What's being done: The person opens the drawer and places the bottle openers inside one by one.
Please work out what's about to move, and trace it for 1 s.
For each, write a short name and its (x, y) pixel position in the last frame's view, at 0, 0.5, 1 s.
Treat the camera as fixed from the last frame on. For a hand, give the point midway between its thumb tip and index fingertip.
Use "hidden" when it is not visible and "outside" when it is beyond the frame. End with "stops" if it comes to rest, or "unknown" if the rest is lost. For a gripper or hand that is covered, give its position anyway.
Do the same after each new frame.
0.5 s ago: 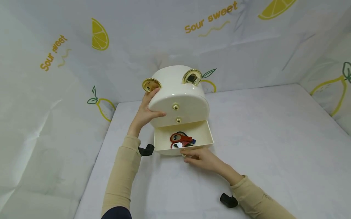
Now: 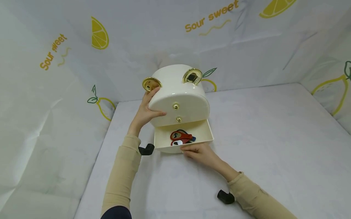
cream plastic drawer: (183, 137) (182, 134) (181, 130)
right hand: (186, 152) (185, 145) (184, 138)

